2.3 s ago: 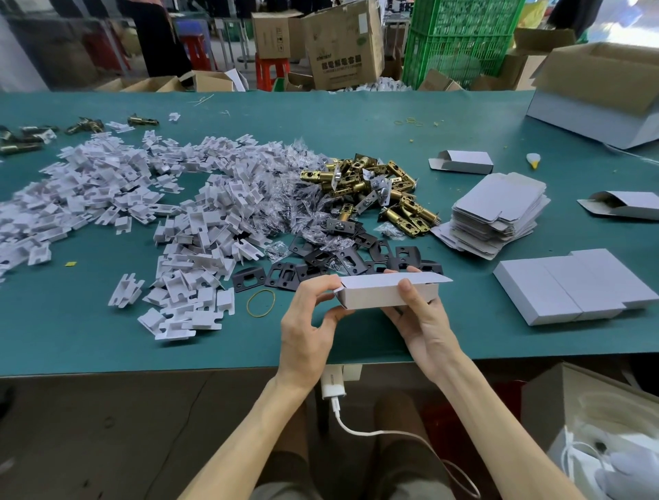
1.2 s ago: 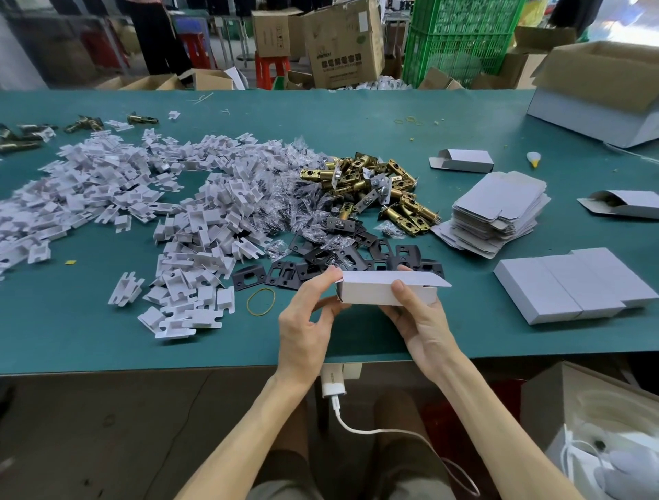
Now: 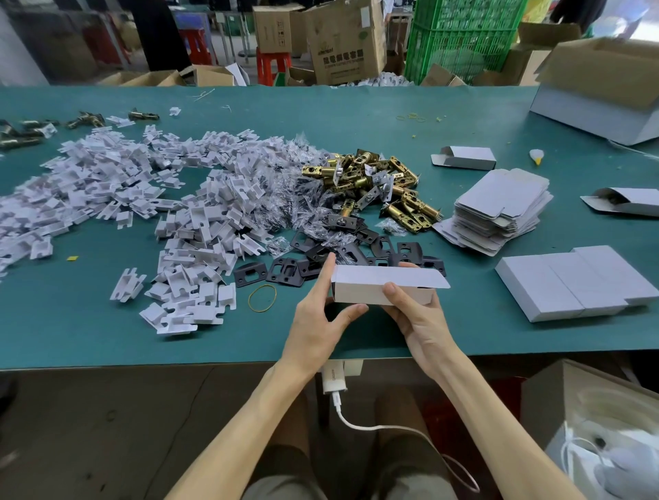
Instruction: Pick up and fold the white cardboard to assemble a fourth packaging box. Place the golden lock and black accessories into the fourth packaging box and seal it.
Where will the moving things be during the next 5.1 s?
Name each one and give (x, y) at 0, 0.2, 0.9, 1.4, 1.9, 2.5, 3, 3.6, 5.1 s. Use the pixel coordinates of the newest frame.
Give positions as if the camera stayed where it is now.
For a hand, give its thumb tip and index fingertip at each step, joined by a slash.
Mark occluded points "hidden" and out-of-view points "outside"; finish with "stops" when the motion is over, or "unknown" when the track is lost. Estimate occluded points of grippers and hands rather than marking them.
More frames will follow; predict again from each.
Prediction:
small white packaging box: (386, 285) (387, 284) (385, 287) (378, 268) (361, 279) (334, 260) (328, 252) (329, 252) (332, 259)
golden lock latch: hidden hidden hidden hidden hidden hidden hidden (358, 218) (329, 216)
left hand: (366, 307)/(332, 253) (365, 307)/(334, 254) (360, 301)/(350, 263) (359, 295)/(351, 287) (351, 303)/(349, 277) (326, 281)/(325, 256) (324, 275)/(320, 252) (326, 275)/(322, 253) (329, 275)/(322, 255)
right hand: (384, 290)/(394, 268) (383, 291)/(395, 267) (385, 286)/(396, 267) (371, 292)/(381, 268) (361, 297)/(367, 269) (368, 246)/(368, 240) (340, 212)/(339, 218) (365, 231)/(370, 211) (316, 218)/(319, 202)

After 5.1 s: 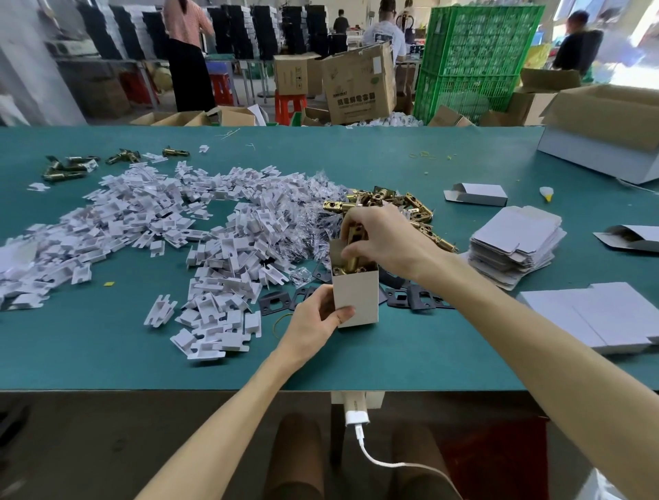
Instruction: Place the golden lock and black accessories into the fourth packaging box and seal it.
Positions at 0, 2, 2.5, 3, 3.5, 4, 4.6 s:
small white packaging box: (355, 291) hidden hidden (363, 279) (359, 287) stops
white plastic insert: hidden hidden (250, 303) (279, 271) (368, 249) (365, 256) hidden
right hand: (343, 252)/(346, 238) (267, 317)/(250, 299) (252, 308)/(247, 294) (286, 274)/(279, 255) (366, 246)/(354, 232) (362, 257)/(352, 227) (395, 271)/(401, 257)

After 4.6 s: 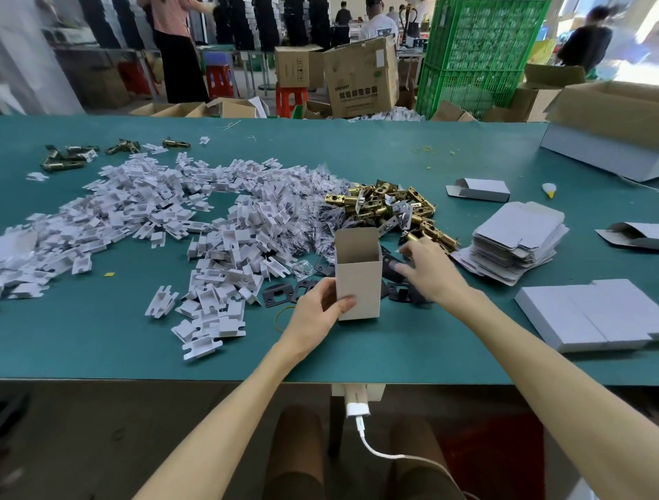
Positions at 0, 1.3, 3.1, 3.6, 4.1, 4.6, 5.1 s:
black strike plate: (392, 267) (392, 227) hidden hidden hidden hidden hidden
small clear bag of screws: hidden hidden hidden hidden (284, 256) (357, 248) (357, 255)
left hand: (352, 298)/(349, 282) (353, 297)/(348, 281) (334, 303)/(337, 295) (342, 299)/(339, 292) (342, 300)/(340, 301) (354, 294)/(348, 280) (353, 294)/(346, 280)
right hand: (397, 265)/(403, 251) (392, 218)/(391, 213) (297, 279)/(291, 264) (294, 278)/(289, 267) (287, 250)/(284, 251) (362, 233)/(367, 235) (368, 239)/(367, 241)

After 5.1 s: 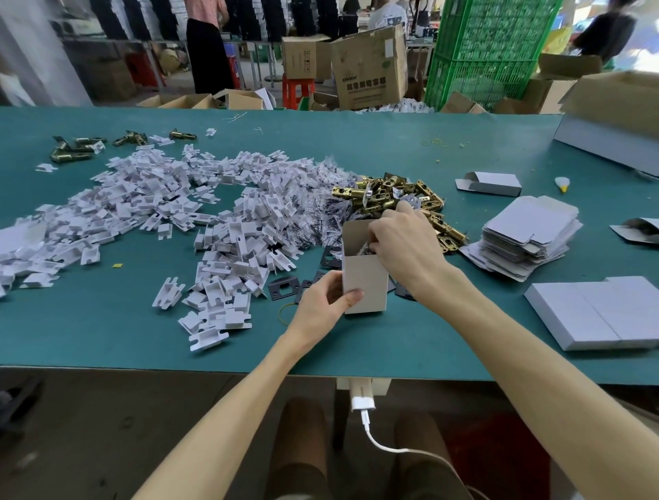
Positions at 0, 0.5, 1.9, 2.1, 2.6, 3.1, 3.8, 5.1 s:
small white packaging box: (364, 273) (364, 274) (372, 285) (373, 286) (373, 288) (374, 289) stops
left hand: (361, 289)/(354, 274) (361, 289)/(355, 275) (359, 288)/(359, 261) (354, 257)/(359, 261) (359, 262)/(369, 252) (358, 261)/(368, 253) (375, 258)/(382, 260) (373, 270)/(381, 257)
right hand: (378, 233)/(376, 235) (393, 249)/(372, 251) (389, 281)/(390, 261) (389, 282)/(390, 263) (389, 282)/(397, 260) (390, 286)/(389, 264) (388, 282)/(405, 263) (401, 269)/(392, 261)

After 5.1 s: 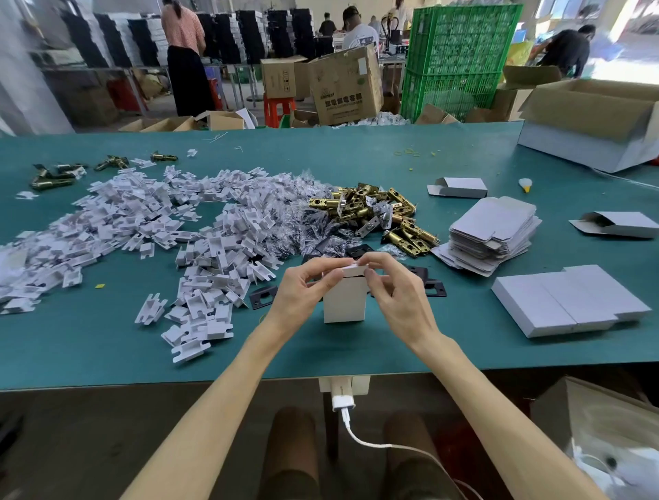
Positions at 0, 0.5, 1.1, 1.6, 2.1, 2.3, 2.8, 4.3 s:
small white packaging box: (345, 294) (345, 295) (344, 293) (348, 291) (347, 292) (346, 291) (342, 291) (345, 274)
left hand: (341, 272)/(349, 260) (345, 278)/(350, 261) (345, 278)/(342, 254) (337, 278)/(326, 269) (329, 267)/(326, 257) (331, 272)/(330, 263) (331, 279)/(335, 268) (334, 301)/(337, 285)
right hand: (368, 269)/(358, 263) (359, 282)/(361, 269) (359, 280)/(361, 267) (359, 279)/(361, 266) (359, 278)/(361, 268) (358, 279)/(361, 268) (361, 278)/(361, 271) (317, 283)/(362, 239)

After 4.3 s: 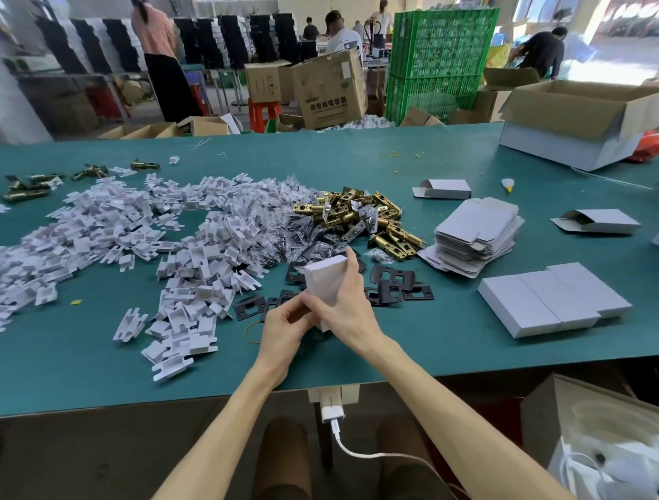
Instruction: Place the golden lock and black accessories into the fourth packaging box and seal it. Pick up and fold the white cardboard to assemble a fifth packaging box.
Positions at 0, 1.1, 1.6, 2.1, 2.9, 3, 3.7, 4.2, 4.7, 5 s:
small white packaging box: (326, 286) (372, 293) (459, 304) (512, 306) stops
flat white cardboard box blank: (478, 221) (478, 221) (478, 221) (478, 221) (478, 221) (478, 221) (479, 218) (372, 265) (346, 303) (346, 302)
left hand: (321, 310)/(323, 293) (302, 300)/(310, 295) (303, 303)/(308, 293) (302, 301)/(310, 294) (304, 302)/(313, 297) (303, 303)/(312, 298) (304, 302)/(312, 301) (309, 298)/(318, 299) (314, 302)/(323, 300) (327, 308)/(331, 295)
right hand: (302, 292)/(348, 246) (360, 311)/(380, 254) (447, 316)/(466, 288) (413, 315)/(415, 281) (454, 270)/(450, 258) (447, 247)/(449, 228) (484, 240)/(471, 238) (413, 267)/(404, 266) (373, 306)/(381, 285) (371, 302)/(382, 283)

